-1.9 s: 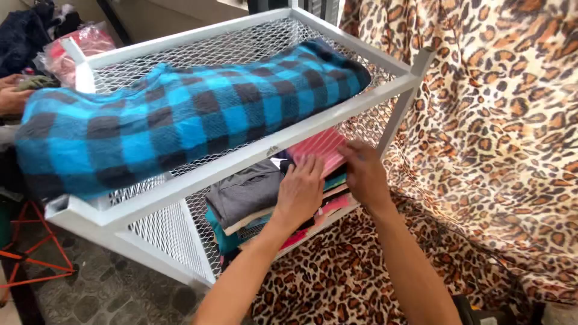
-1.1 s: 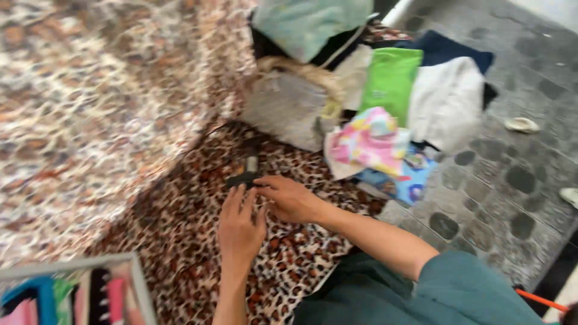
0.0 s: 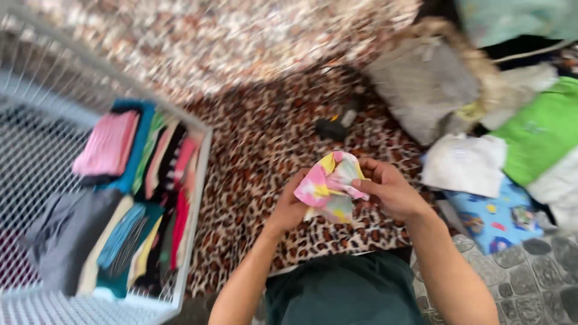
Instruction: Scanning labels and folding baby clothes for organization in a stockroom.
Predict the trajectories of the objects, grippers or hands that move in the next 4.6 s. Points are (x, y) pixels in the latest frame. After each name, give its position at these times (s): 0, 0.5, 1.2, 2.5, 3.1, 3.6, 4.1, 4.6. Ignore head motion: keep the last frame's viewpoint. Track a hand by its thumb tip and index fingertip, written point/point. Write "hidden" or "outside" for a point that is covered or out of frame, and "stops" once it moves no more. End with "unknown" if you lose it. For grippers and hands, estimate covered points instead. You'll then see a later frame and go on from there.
pink and yellow tie-dye baby leggings: (331, 185) (274, 216) (278, 200) (287, 197) (295, 199) (292, 220) (278, 186) (284, 183)
left hand: (326, 204)/(320, 174) (252, 205)/(268, 197) (279, 203)/(261, 170) (266, 223)/(238, 195) (308, 157)/(303, 141) (248, 214)/(239, 195) (254, 200)/(241, 188) (264, 207)/(259, 193)
right hand: (355, 179)/(349, 168) (311, 186)/(300, 171) (293, 213)/(294, 204) (347, 192)/(354, 170) (367, 225)/(370, 213) (398, 195)/(394, 183) (339, 189)/(346, 190) (333, 210)/(345, 210)

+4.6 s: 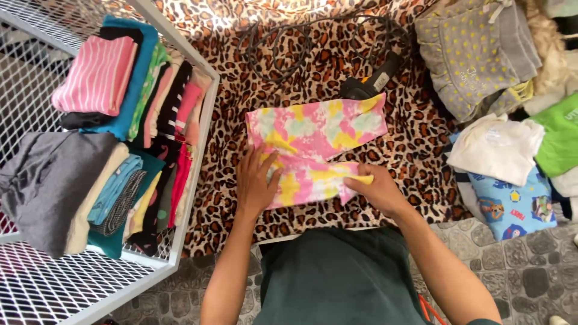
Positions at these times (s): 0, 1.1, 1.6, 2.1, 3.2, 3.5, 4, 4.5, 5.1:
pink and yellow tie-dye baby leggings: (314, 149) (324, 161) (324, 160) (327, 160) (320, 154) (324, 159) (326, 163) (325, 165) (322, 161)
left hand: (280, 170)/(275, 154) (270, 191)/(254, 164) (317, 171)/(319, 165) (331, 163)/(331, 139) (290, 169)/(277, 146) (285, 176)/(271, 159) (278, 217)/(273, 213) (322, 163)/(303, 124) (318, 156)/(299, 121)
right hand: (351, 184)/(363, 186) (406, 186)/(414, 179) (380, 170)/(387, 157) (388, 158)/(390, 147) (377, 140)/(376, 135) (386, 156)/(401, 146) (408, 191)/(420, 179) (332, 149)/(345, 123) (336, 128)/(349, 102)

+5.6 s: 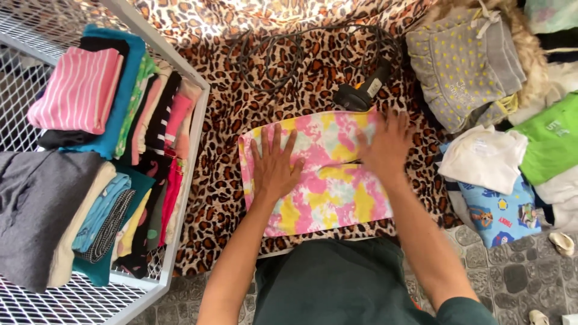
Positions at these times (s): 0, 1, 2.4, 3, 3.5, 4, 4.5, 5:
pink and yellow tie-dye baby leggings: (318, 172) (319, 171) (303, 174) (309, 175) (305, 175) (315, 164) (323, 172) (325, 169)
black corded barcode scanner: (363, 88) (363, 88) (351, 86) (275, 169) (347, 87) (363, 88) stops
left hand: (302, 158)/(292, 130) (303, 158)/(293, 130) (279, 205)/(267, 184) (285, 205)/(277, 188) (283, 203)/(265, 185) (274, 202)/(256, 183) (270, 205)/(264, 195) (260, 146)/(255, 134)
right hand: (358, 133)/(380, 114) (306, 176)/(307, 148) (328, 102)/(345, 70) (258, 189)/(266, 169) (323, 103)/(335, 80) (364, 179)/(373, 153) (377, 186)/(387, 165) (388, 136)/(396, 137)

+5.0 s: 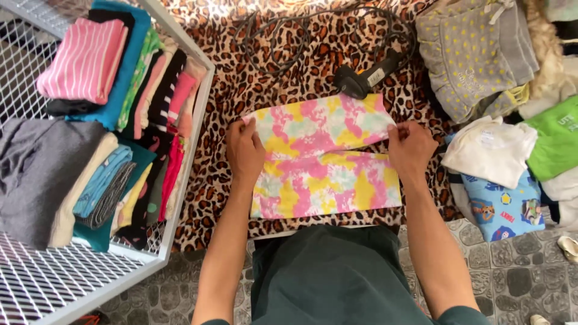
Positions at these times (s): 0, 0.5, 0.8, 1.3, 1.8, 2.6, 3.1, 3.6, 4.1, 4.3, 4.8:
pink and yellow tie-dye baby leggings: (323, 157) (315, 153) (312, 151) (317, 157) stops
black corded barcode scanner: (366, 76) (360, 67) (355, 62) stops
left hand: (258, 131)/(254, 118) (311, 148)/(297, 118) (310, 148)/(296, 119) (309, 151)/(298, 125) (292, 139)/(294, 121) (295, 176)/(295, 156) (298, 181)/(287, 151) (319, 200)/(310, 156) stops
right hand: (390, 126)/(398, 128) (342, 101)/(356, 88) (333, 142)/(339, 116) (387, 136)/(385, 132) (320, 149)/(336, 109) (364, 156)/(367, 152) (379, 154)/(391, 149) (344, 184)/(363, 149) (387, 187)/(405, 178) (359, 189)/(369, 171) (353, 186)/(369, 154)

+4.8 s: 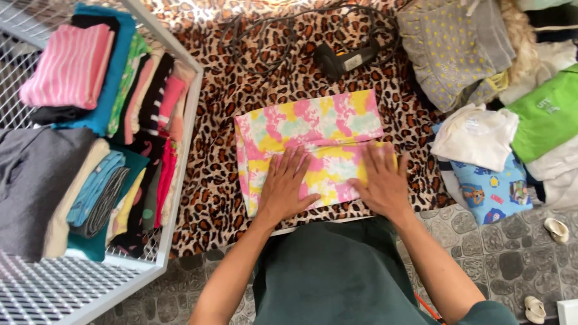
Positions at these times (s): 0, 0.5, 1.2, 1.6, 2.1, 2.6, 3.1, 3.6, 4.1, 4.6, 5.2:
pink and yellow tie-dye baby leggings: (312, 152) (309, 154) (307, 161) (300, 152) (301, 153) (306, 153) (309, 152) (309, 152) (309, 152) (311, 154) (314, 158)
left hand: (319, 197)/(307, 155) (315, 196)/(302, 155) (285, 186)/(267, 161) (247, 188)/(235, 194) (237, 194)/(236, 195) (248, 185)/(235, 171) (297, 151)/(278, 120) (295, 150)/(277, 118) (294, 148)/(276, 117) (241, 128)/(252, 104) (245, 130)/(243, 124)
right hand: (350, 180)/(364, 147) (360, 177)/(372, 146) (297, 182)/(295, 152) (232, 121)/(231, 110) (231, 117)/(239, 115) (241, 124)/(244, 108) (336, 145)/(347, 116) (327, 151)/(342, 118) (329, 148)/(341, 118) (357, 108)/(344, 86) (370, 111)/(369, 105)

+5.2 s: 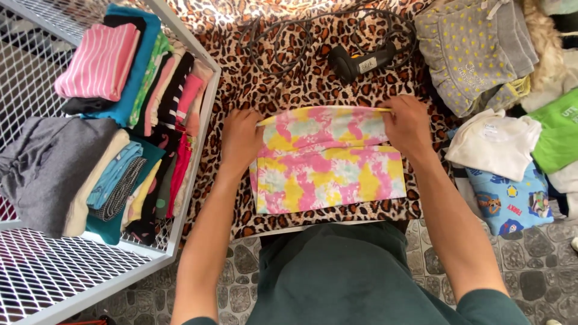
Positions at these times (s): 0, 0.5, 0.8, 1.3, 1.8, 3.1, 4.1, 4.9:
pink and yellow tie-dye baby leggings: (327, 157) (326, 177) (325, 180) (324, 153) (324, 128) (303, 133) (321, 131) (328, 134)
black corded barcode scanner: (359, 61) (359, 61) (359, 61) (359, 61) (359, 61) (347, 73) (334, 73) (342, 76)
left hand: (261, 128)/(259, 121) (269, 208)/(269, 204) (259, 182)/(265, 173) (257, 165)/(262, 158) (263, 164)/(265, 160) (253, 154)/(225, 118) (304, 158)/(282, 120) (278, 164)/(293, 150)
right hand: (386, 112)/(384, 106) (395, 190)/(393, 187) (389, 165)/(386, 152) (394, 144)/(394, 134) (386, 146)/(382, 139) (332, 86)/(345, 64) (314, 94)/(331, 59) (388, 137)/(401, 127)

